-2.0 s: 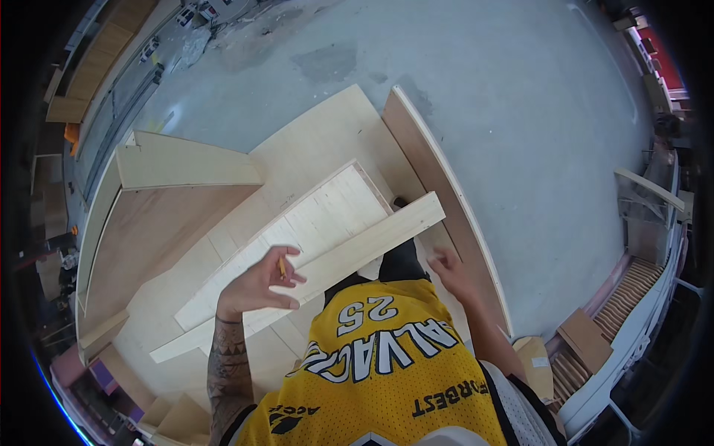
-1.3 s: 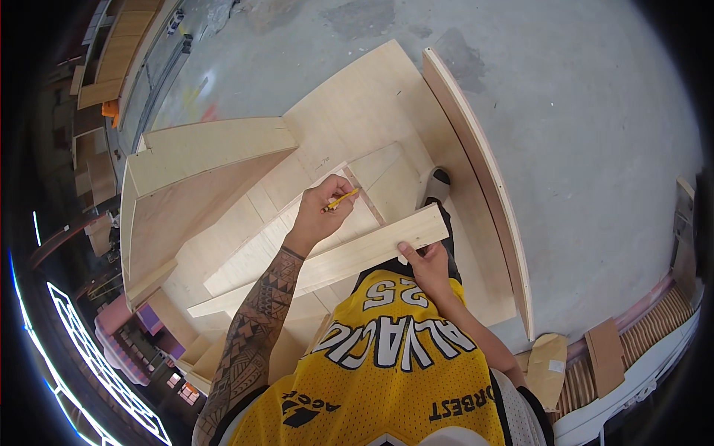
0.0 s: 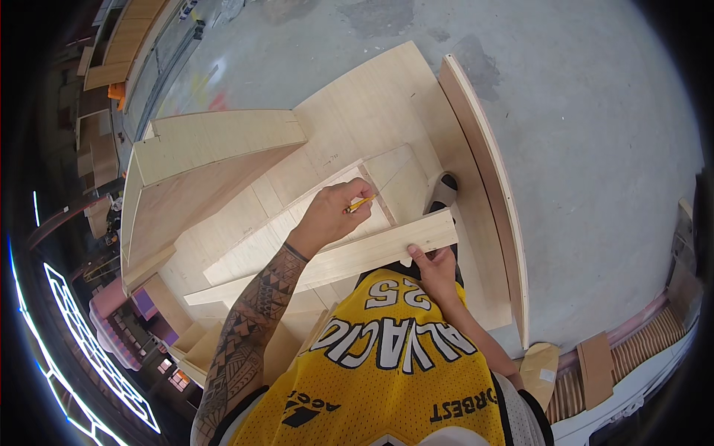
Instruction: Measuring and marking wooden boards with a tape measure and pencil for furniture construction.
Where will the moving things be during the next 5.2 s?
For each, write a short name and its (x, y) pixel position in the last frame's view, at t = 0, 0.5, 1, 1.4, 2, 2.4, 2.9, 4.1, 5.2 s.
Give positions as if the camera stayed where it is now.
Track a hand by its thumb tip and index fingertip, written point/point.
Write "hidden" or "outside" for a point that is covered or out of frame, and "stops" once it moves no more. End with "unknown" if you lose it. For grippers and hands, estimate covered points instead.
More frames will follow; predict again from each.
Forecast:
long narrow plywood strip: (330, 264) (327, 267) (311, 273) (293, 266) (297, 245) (271, 218) (270, 182) (246, 289) (246, 289)
yellow pencil: (359, 204) (365, 203) (294, 218) hidden hidden hidden hidden hidden (315, 261)
orange and black tape measure: hidden hidden hidden hidden hidden hidden (342, 427) (344, 404) (431, 282)
left hand: (369, 202)/(366, 194) (374, 200)/(371, 192) (301, 226)/(296, 223) (306, 275)/(276, 249) (297, 257)/(279, 233) (277, 232)/(258, 212) (263, 212)/(259, 192) (357, 338)/(367, 334) (324, 267)/(327, 256)
right hand: (410, 242)/(417, 233) (413, 242)/(421, 230) (417, 240)/(423, 227) (413, 213)/(422, 198) (446, 206)/(462, 198) (432, 286)/(438, 282) (398, 330)/(409, 320) (368, 361)/(389, 356) (434, 246)/(446, 228)

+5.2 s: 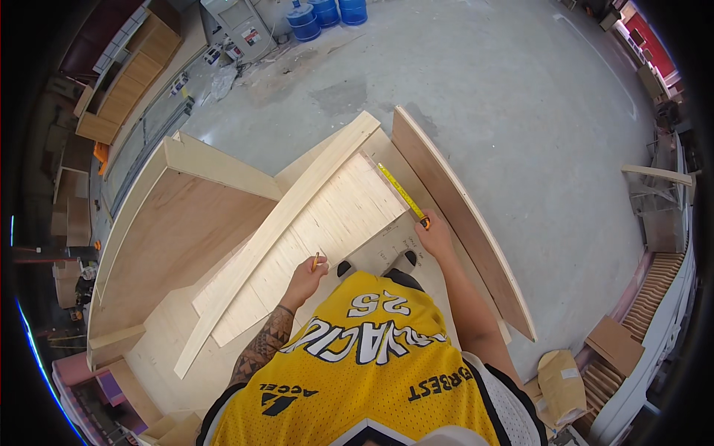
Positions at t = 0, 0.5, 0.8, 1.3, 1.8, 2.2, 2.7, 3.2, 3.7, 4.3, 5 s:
long narrow plywood strip: (268, 235) (268, 235) (261, 238) (274, 235) (312, 244) (297, 242) (294, 242) (303, 205) (320, 194) (322, 198) (314, 202)
yellow pencil: (316, 261) (247, 252) (229, 267) (260, 266) (268, 262) (276, 268) (255, 284) (245, 289) (243, 300) stops
orange and black tape measure: (425, 222) (425, 227) (421, 228) (445, 307) hidden hidden hidden hidden hidden hidden hidden
left hand: (326, 263)/(326, 258) (258, 252)/(253, 246) (254, 275)/(238, 253) (263, 281)/(255, 255) (270, 276)/(263, 250) (280, 284)/(272, 254) (263, 304)/(248, 273) (251, 300)/(240, 276) (249, 310)/(238, 285) stops
right hand: (417, 222)/(423, 209) (419, 227)/(426, 213) (417, 227)/(426, 213) (454, 297)/(462, 293) (463, 427)/(474, 439) (436, 437)/outside (447, 271)/(466, 265) (400, 183)/(404, 190) (400, 189)/(404, 188) (403, 192)/(412, 188) (403, 190)/(414, 184)

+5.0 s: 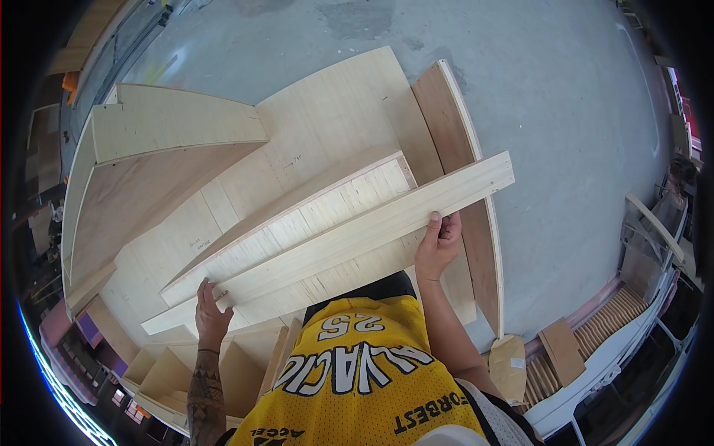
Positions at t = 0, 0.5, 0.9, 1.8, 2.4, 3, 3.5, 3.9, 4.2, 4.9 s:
long narrow plywood strip: (321, 251) (319, 251) (312, 254) (264, 278) stops
yellow pencil: (221, 295) (223, 295) (222, 294) (235, 289) (239, 290) stops
left hand: (229, 306)/(212, 281) (230, 306)/(212, 279) (227, 305)/(210, 278) (239, 302)/(221, 281) stops
right hand: (437, 210)/(449, 199) (436, 209)/(448, 198) (435, 206)/(446, 197) (458, 196)/(462, 188) (467, 191)/(470, 189) stops

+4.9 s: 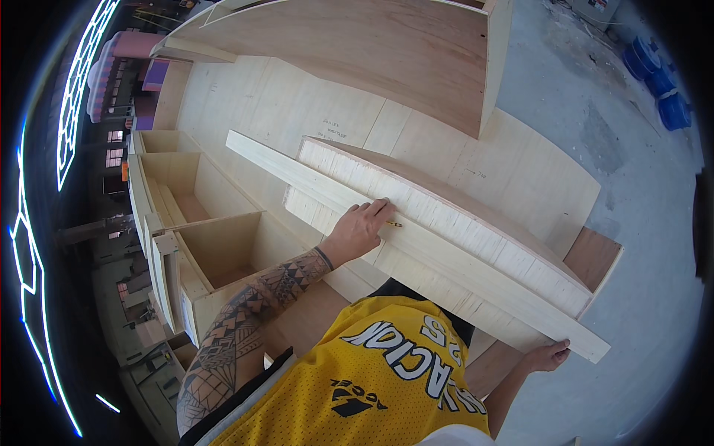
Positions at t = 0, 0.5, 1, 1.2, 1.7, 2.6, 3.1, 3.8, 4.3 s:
long narrow plywood strip: (415, 239) (415, 240) (414, 241) (414, 241) (417, 247) (448, 260) (450, 239) (447, 248) (429, 221)
yellow pencil: (394, 224) (394, 225) (394, 224) (393, 224) (392, 224) (377, 212) (380, 205) hidden hidden
left hand: (374, 233)/(391, 206) (374, 234)/(392, 207) (375, 235)/(391, 206) (375, 235)/(391, 206) (370, 232)/(391, 206) (362, 222)/(385, 192) (368, 219)/(388, 187) (579, 296)/(580, 292) (541, 282)/(541, 279)
right hand: (571, 338)/(566, 336) (571, 339)/(566, 336) (570, 338)/(566, 336) (570, 338)/(566, 336) (566, 343)/(564, 336) (563, 334)/(568, 338) (487, 285)/(512, 282) (478, 281)/(501, 270) (485, 287)/(510, 273)

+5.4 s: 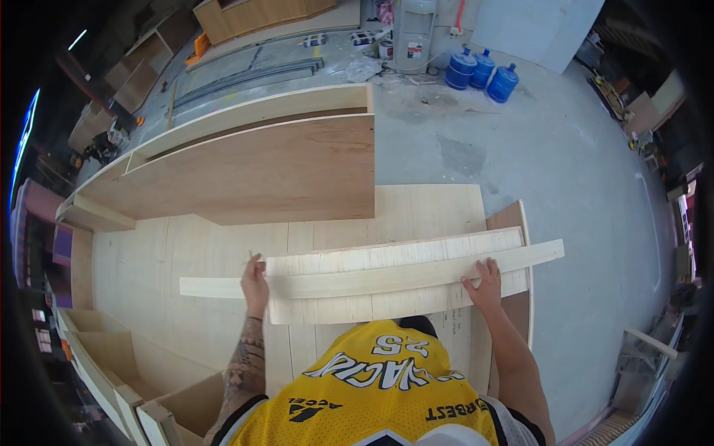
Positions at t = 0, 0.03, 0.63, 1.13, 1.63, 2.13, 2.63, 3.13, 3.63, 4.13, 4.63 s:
long narrow plywood strip: (368, 282) (370, 280) (392, 290) stops
yellow pencil: (252, 258) (262, 255) (339, 240) (339, 243) (351, 241) (353, 243) (348, 244) (349, 245) (349, 245) hidden hidden
left hand: (258, 263)/(257, 252) (269, 263)/(267, 251) (364, 255)/(347, 240) (365, 260)/(347, 243) (376, 256)/(357, 240) (376, 259)/(359, 243) stops
right hand: (463, 277)/(479, 261) (464, 277)/(480, 261) (490, 240)/(502, 224) (487, 243)/(499, 226) (496, 242)/(505, 226) stops

